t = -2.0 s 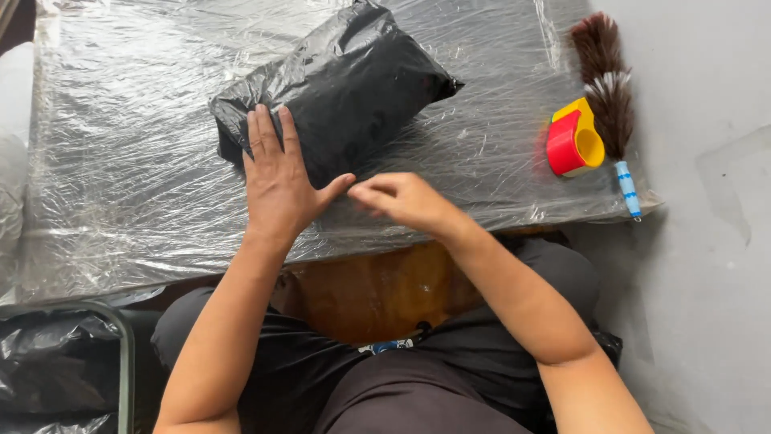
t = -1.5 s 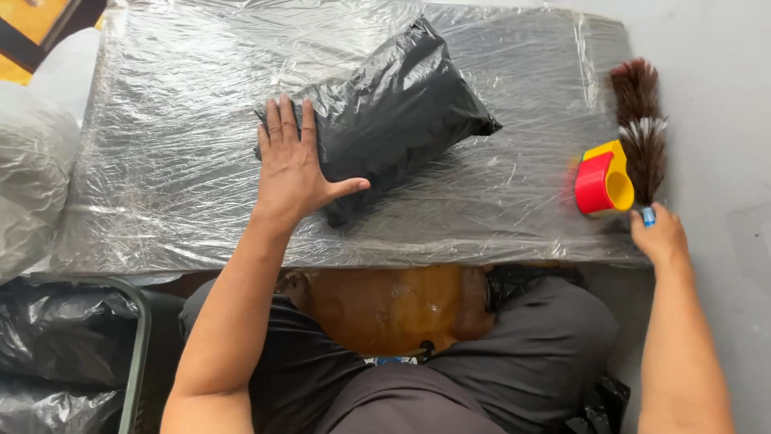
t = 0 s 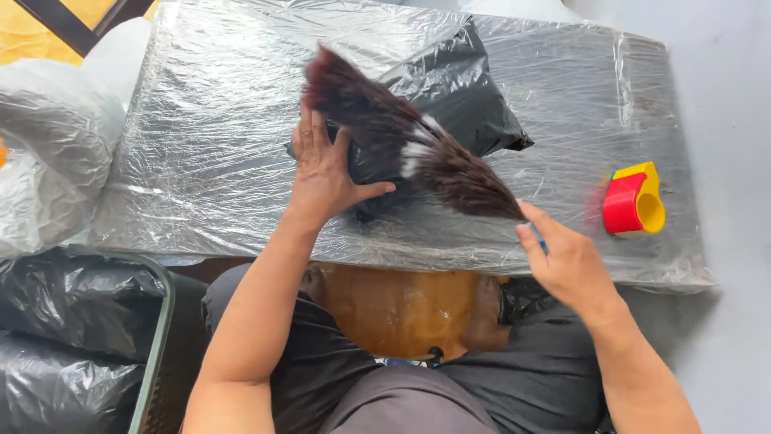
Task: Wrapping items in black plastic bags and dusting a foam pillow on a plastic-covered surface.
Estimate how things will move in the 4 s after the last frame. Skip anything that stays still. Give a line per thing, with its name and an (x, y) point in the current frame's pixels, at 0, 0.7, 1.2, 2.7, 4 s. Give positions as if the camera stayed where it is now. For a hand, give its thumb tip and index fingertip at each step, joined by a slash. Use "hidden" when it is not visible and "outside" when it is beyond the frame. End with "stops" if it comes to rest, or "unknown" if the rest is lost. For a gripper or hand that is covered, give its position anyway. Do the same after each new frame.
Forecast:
black plastic-wrapped package: (422, 115) (412, 106) (419, 136) (461, 108) (446, 145)
feather duster with blue handle: (434, 157) (438, 145) (478, 135) (542, 24) (556, 142)
left hand: (396, 194)/(347, 119) (366, 133)/(326, 91) (397, 215)/(363, 179) (381, 163)/(338, 108) (392, 194)/(376, 174)
right hand: (536, 220)/(538, 193) (531, 219)/(535, 200) (547, 223)/(547, 204) (535, 121)/(527, 110) (569, 250)/(558, 218)

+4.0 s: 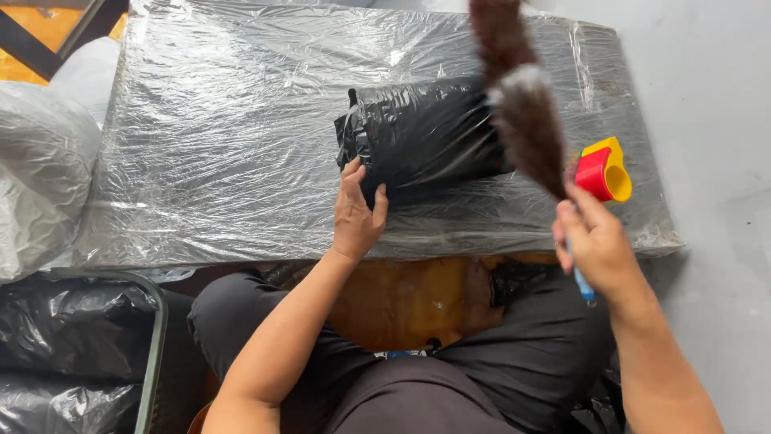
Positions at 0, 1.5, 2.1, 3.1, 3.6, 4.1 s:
black plastic-wrapped package: (428, 135) (444, 145) (442, 154) (436, 122) (438, 123) (446, 161)
feather duster with blue handle: (530, 121) (470, 181) (548, 84) (507, 140) (633, 113) (546, 87)
left hand: (380, 186)/(363, 168) (378, 196)/(366, 185) (383, 208)/(369, 196) (365, 90)/(341, 100) (370, 104)/(345, 113) (404, 198)/(368, 180)
right hand: (551, 220)/(538, 192) (579, 247)/(567, 212) (603, 158)/(590, 133) (539, 250)/(546, 222) (616, 186)/(601, 189) (544, 136)/(547, 153)

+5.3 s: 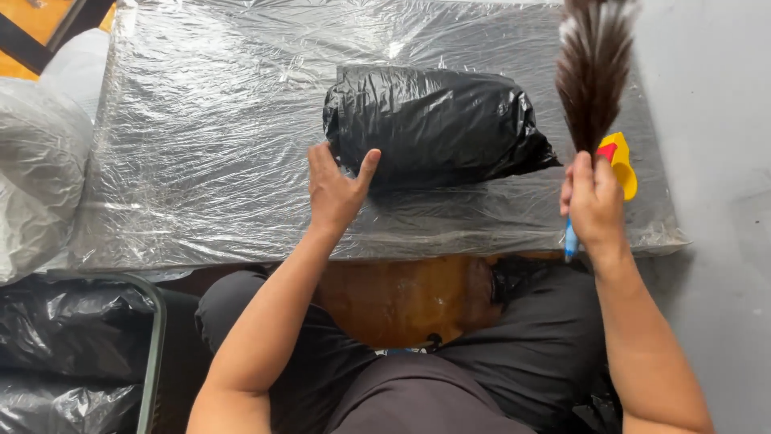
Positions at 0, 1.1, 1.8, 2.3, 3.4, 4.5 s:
black plastic-wrapped package: (431, 128) (442, 153) (434, 171) (444, 171) (434, 163) (438, 161)
feather duster with blue handle: (593, 78) (408, 229) (472, 182) (403, 212) (544, 180) (646, 164)
left hand: (381, 159)/(347, 166) (370, 162)/(329, 132) (361, 182)/(362, 173) (372, 166)/(325, 147) (349, 150)/(340, 181) (349, 143)/(319, 100)
right hand: (557, 163)/(562, 176) (489, 292)/(478, 304) (505, 281)/(501, 240) (484, 297)/(469, 258) (588, 254)/(581, 276) (424, 268)/(429, 248)

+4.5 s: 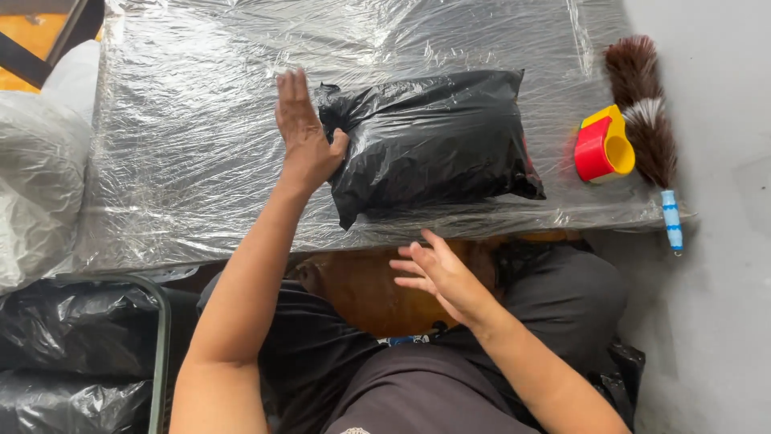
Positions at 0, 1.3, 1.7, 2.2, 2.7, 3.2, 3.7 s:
black plastic-wrapped package: (428, 142) (419, 140) (338, 145) (31, 329) outside outside outside
left hand: (338, 130)/(305, 89) (388, 170)/(356, 160) (317, 214)/(298, 189) (48, 393)/(71, 366) outside (82, 432)/outside (285, 197)/(262, 173)
right hand: (416, 249)/(424, 230) (427, 184)/(441, 176) (388, 196)/(383, 164) (285, 219)/(268, 166) (331, 182)/(336, 163) (366, 171)/(374, 148) (412, 161)/(431, 138)

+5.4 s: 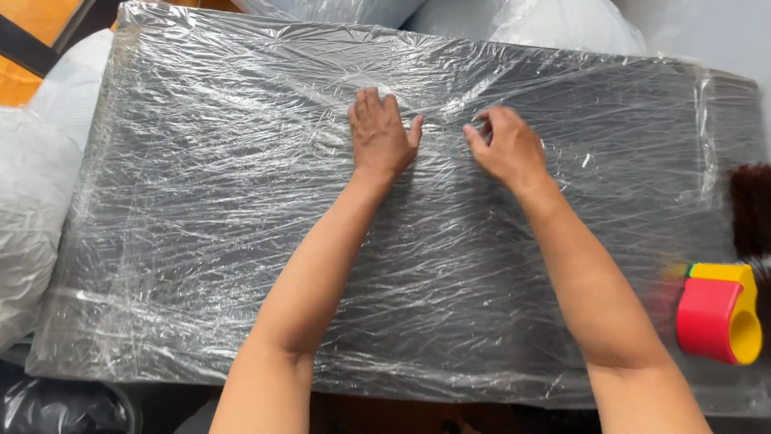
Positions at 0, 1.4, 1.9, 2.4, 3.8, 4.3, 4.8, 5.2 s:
feather duster with blue handle: (754, 247) (754, 247) (754, 247) (754, 247) (754, 247) (756, 263) (596, 128) (726, 112)
left hand: (424, 123)/(393, 103) (430, 81)/(421, 82) (437, 72)/(433, 74) (354, 47)/(414, 41) (375, 310)/(316, 247) (441, 323)/(386, 234) (382, 273)/(308, 209) (394, 277)/(326, 218)

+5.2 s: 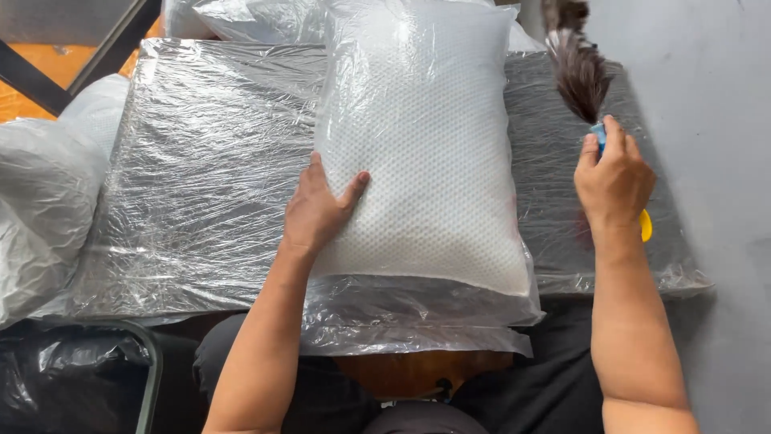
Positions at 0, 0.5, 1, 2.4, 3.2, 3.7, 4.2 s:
feather duster with blue handle: (576, 58) (519, 33) (397, 53) (633, 71) (391, 142) (475, 105) (497, 97)
left hand: (367, 174)/(314, 156) (367, 176)/(314, 159) (365, 177)/(315, 159) (350, 181)/(312, 163) (353, 182)/(325, 161) (308, 184)/(311, 189) (313, 184)/(312, 202)
right hand: (578, 143)/(590, 124) (554, 140)/(561, 113) (490, 126)/(500, 97) (587, 175)/(575, 177) (506, 176)/(492, 154) (566, 184)/(562, 163) (564, 185)/(567, 189)

